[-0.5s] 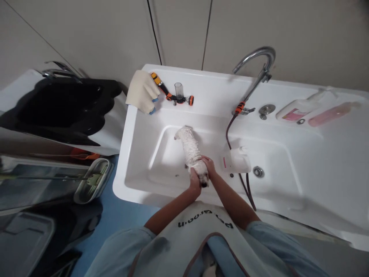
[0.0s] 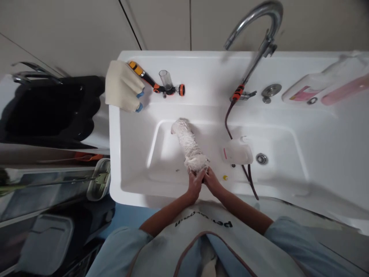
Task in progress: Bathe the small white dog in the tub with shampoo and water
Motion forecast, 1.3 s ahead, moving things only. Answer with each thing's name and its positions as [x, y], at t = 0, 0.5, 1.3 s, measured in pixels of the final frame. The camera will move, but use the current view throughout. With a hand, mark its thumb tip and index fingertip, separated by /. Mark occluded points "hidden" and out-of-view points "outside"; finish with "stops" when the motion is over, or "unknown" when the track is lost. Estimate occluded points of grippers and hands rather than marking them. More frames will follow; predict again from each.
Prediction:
small white dog: [190, 146] [191, 154] [189, 161]
left hand: [202, 167]/[198, 161] [206, 181]/[203, 170] [200, 187]/[198, 179]
right hand: [200, 167]/[199, 163] [205, 184]/[206, 176] [202, 188]/[206, 185]

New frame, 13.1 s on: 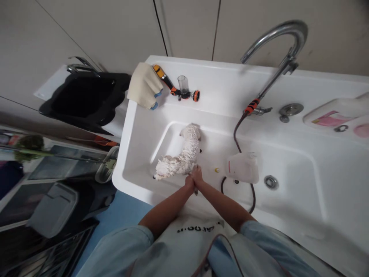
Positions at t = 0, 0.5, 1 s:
white squeeze bottle with yellow cap: [216, 172] [221, 158] [228, 141]
right hand: [193, 168]/[189, 171] [210, 165]/[214, 164] [223, 139]/[223, 138]

